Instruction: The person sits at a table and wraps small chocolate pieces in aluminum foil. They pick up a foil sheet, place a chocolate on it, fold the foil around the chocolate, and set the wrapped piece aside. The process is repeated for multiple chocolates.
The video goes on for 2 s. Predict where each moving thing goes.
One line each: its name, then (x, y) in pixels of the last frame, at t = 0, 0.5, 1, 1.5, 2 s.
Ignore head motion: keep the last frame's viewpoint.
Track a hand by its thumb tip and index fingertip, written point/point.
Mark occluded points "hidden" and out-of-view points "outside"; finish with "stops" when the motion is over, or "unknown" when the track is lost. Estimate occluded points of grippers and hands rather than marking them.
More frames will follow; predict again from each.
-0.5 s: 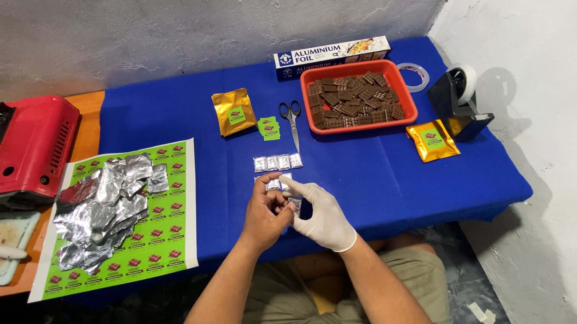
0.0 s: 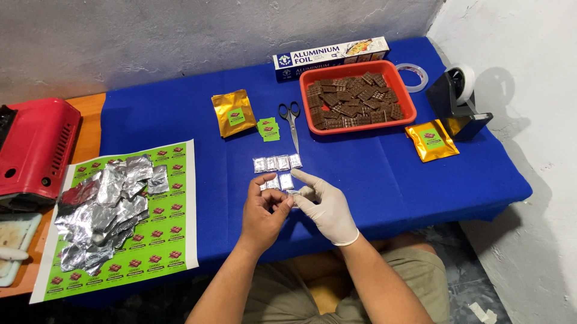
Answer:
small foil-wrapped chocolate: (292, 197) (299, 206) (296, 205) (296, 197) (308, 177)
left hand: (291, 200)/(275, 175) (311, 216)/(301, 188) (297, 208)/(288, 176) (291, 198)/(275, 172) (256, 195)/(236, 180)
right hand: (296, 200)/(295, 172) (299, 204)/(300, 168) (296, 207)/(297, 168) (298, 201)/(302, 166) (309, 179)/(318, 156)

